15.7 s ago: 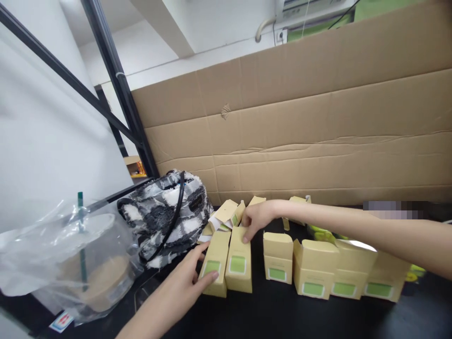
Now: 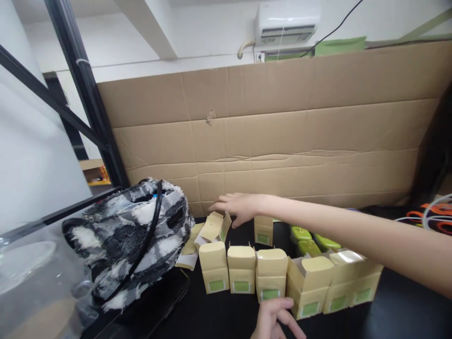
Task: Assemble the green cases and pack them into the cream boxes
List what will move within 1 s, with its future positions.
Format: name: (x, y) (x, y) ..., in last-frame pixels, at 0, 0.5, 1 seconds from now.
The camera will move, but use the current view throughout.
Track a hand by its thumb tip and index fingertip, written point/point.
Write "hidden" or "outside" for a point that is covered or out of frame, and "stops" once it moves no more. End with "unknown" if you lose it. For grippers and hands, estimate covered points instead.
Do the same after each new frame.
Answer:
cream box with green label: (214, 228) (229, 205) outside
right hand: (224, 223)/(215, 214) (239, 218)/(226, 198) outside

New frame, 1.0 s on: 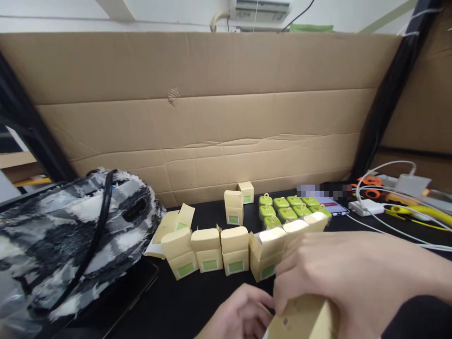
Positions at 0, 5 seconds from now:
cream box with green label: (302, 320) (250, 210)
cream box with green label: (168, 231) (276, 289)
left hand: (255, 326)/(272, 313) (234, 277)/(262, 297)
right hand: outside/(290, 324) (302, 313)/(261, 258)

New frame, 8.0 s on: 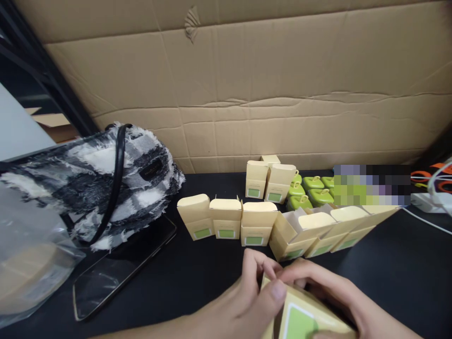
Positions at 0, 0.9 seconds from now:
cream box with green label: (304, 315) (312, 319)
left hand: (281, 276)/(274, 280) (294, 315)/(298, 255)

